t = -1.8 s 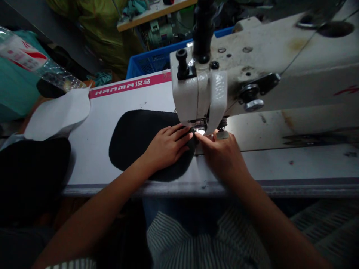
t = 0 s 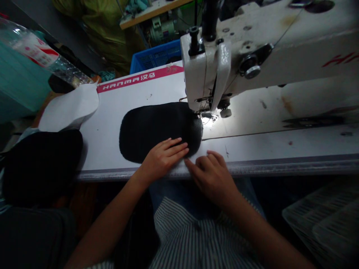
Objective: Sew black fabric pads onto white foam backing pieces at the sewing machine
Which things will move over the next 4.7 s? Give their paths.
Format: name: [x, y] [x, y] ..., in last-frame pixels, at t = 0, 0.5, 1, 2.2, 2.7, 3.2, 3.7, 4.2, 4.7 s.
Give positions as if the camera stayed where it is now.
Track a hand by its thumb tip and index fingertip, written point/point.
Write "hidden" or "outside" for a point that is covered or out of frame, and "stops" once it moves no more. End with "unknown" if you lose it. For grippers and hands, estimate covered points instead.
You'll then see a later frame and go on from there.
black oval fabric pad: [160, 131] [161, 130] [159, 122] [165, 142] [165, 141] [168, 138] [171, 134] [173, 138] [173, 137]
left hand: [179, 157]/[189, 152] [180, 159]/[191, 154] [185, 142]/[193, 135] [191, 136]/[199, 125] [190, 134]/[198, 124] [190, 139]/[200, 131] [196, 161]/[198, 140] [179, 169]/[195, 158] [180, 168]/[193, 156]
right hand: [194, 169]/[186, 162] [199, 161]/[194, 153] [207, 131]/[201, 126] [200, 140]/[198, 137] [201, 140]/[197, 135] [203, 143]/[200, 138] [204, 153]/[200, 150] [201, 178]/[196, 173] [202, 179]/[195, 171]

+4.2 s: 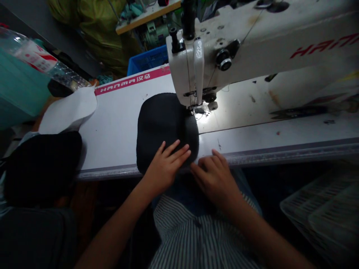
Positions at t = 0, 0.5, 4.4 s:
black oval fabric pad: [167, 133] [167, 132] [155, 114]
left hand: [175, 163]/[190, 152] [176, 162]/[188, 150] [121, 185]/[131, 174]
right hand: [196, 170]/[191, 166] [197, 170]/[190, 164] [224, 156]/[226, 148]

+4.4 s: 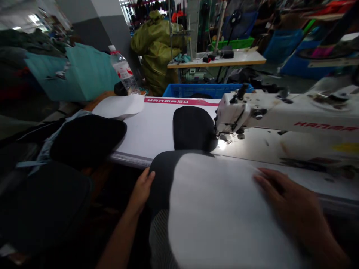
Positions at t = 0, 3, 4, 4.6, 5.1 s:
black oval fabric pad: [194, 129] [196, 131] [194, 137] [195, 132] [193, 132]
white oval backing sheet: [227, 213] hidden [217, 173] hidden hidden
left hand: [156, 170]/[157, 167] [199, 155]/[198, 155] [187, 148]/[181, 158] [186, 149]/[181, 159] [206, 158]/[212, 148]

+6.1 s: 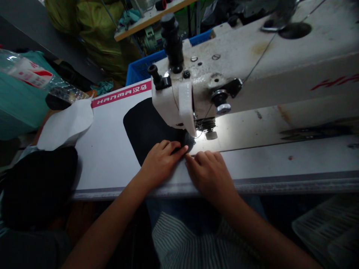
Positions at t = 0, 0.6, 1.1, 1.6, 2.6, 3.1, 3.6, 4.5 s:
black oval fabric pad: [155, 133] [150, 134] [150, 143] [151, 148] [151, 141] [150, 138] [149, 135] [149, 133]
left hand: [178, 157]/[186, 148] [185, 151]/[189, 139] [181, 154]/[186, 140] [185, 155]/[193, 142] [187, 158]/[194, 143] [187, 153]/[189, 136] [186, 149]/[190, 138] [181, 149]/[189, 140]
right hand: [191, 162]/[188, 159] [197, 145]/[192, 138] [195, 156]/[190, 154] [195, 160]/[192, 157] [197, 166]/[193, 164] [197, 162]/[191, 156] [195, 161]/[188, 155] [197, 159]/[189, 153]

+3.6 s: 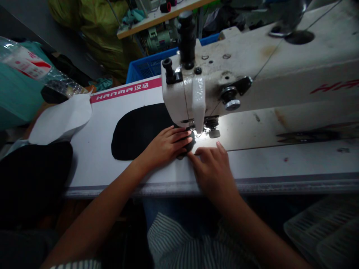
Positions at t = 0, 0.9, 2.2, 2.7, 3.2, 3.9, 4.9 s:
black oval fabric pad: [150, 132] [150, 130] [147, 144] [148, 156] [155, 170] [169, 170] [135, 111]
left hand: [186, 148]/[191, 137] [182, 147]/[189, 139] [181, 143]/[190, 137] [184, 146]/[190, 137] [187, 153]/[188, 137] [200, 231]/[201, 188] [119, 138]/[127, 140]
right hand: [195, 160]/[188, 153] [197, 158]/[190, 152] [202, 141]/[195, 138] [200, 142]/[192, 136] [200, 144]/[192, 139] [199, 142]/[194, 136] [200, 163]/[192, 156]

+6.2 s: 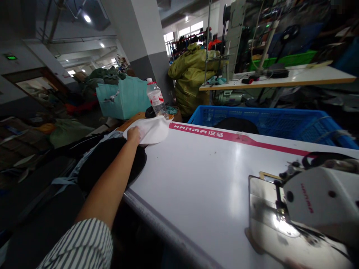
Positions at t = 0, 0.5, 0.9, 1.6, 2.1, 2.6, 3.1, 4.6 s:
thin white foam backing piece: [148, 129] [176, 173] [197, 232] [198, 224] [198, 224] [198, 224] [198, 224] outside
black oval fabric pad: [108, 164] [108, 164] [108, 164] [108, 164] [112, 163] [103, 167] outside outside
left hand: [147, 125]/[143, 124] [184, 187]/[189, 187] outside/[220, 256] [119, 185]/[122, 181] [124, 185]/[122, 177] [103, 192]/[112, 183] outside/[171, 243] outside

